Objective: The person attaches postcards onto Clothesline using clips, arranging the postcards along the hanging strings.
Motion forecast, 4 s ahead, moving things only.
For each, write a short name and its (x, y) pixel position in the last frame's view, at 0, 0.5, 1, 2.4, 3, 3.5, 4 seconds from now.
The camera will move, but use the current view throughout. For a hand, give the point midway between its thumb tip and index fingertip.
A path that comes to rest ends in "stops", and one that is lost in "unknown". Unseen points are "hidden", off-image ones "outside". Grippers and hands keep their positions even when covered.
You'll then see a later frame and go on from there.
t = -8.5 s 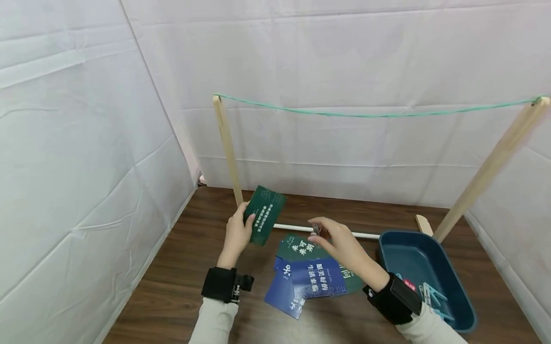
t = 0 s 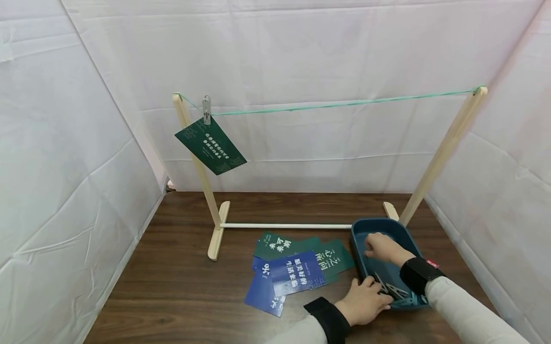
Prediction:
blue postcard with two lines of white text: (296, 273) (296, 273) (297, 269) (279, 252) (280, 224) (267, 184) (248, 157)
turquoise clothespin: hidden (356, 228) (333, 219) (302, 238) (315, 226) (293, 182) (259, 118)
left hand: (390, 299) (379, 284) (321, 261) (278, 244) (274, 220) (260, 187) (242, 164)
right hand: (367, 250) (354, 224) (330, 212) (304, 233) (309, 223) (295, 181) (264, 115)

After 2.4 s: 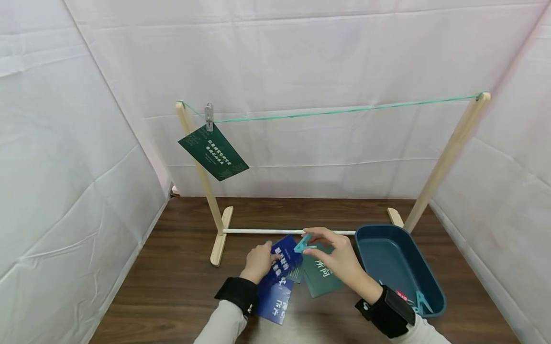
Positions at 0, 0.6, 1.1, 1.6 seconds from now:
blue postcard with two lines of white text: (282, 258) (282, 229) (269, 189) (250, 162)
turquoise clothespin: (303, 244) (316, 231) (295, 188) (260, 124)
left hand: (280, 250) (276, 225) (262, 192) (244, 169)
right hand: (305, 239) (311, 228) (297, 187) (265, 121)

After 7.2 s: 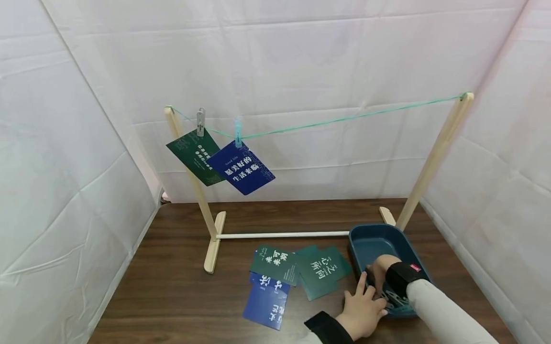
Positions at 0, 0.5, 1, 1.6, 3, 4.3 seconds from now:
green postcard with four large white characters: (275, 263) (275, 263) (275, 263) (275, 263) (277, 263) (276, 236)
gray clothespin: hidden hidden hidden hidden (322, 219) (313, 212)
left hand: (387, 306) (386, 306) (386, 307) (386, 306) (277, 255) (276, 230)

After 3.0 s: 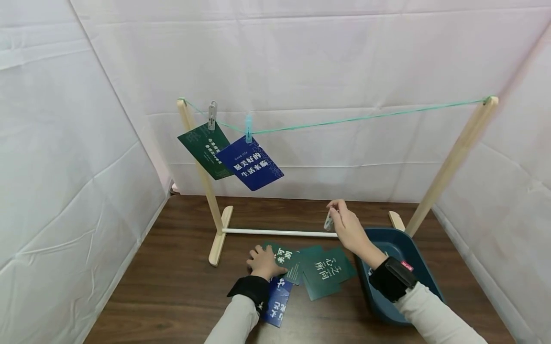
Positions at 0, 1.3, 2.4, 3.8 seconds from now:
green postcard with four large white characters: (281, 261) (281, 234) (291, 181) (286, 160)
gray clothespin: (329, 220) (320, 212) (312, 138) (287, 121)
left hand: (281, 253) (281, 228) (288, 183) (281, 165)
right hand: (330, 206) (319, 207) (308, 130) (285, 111)

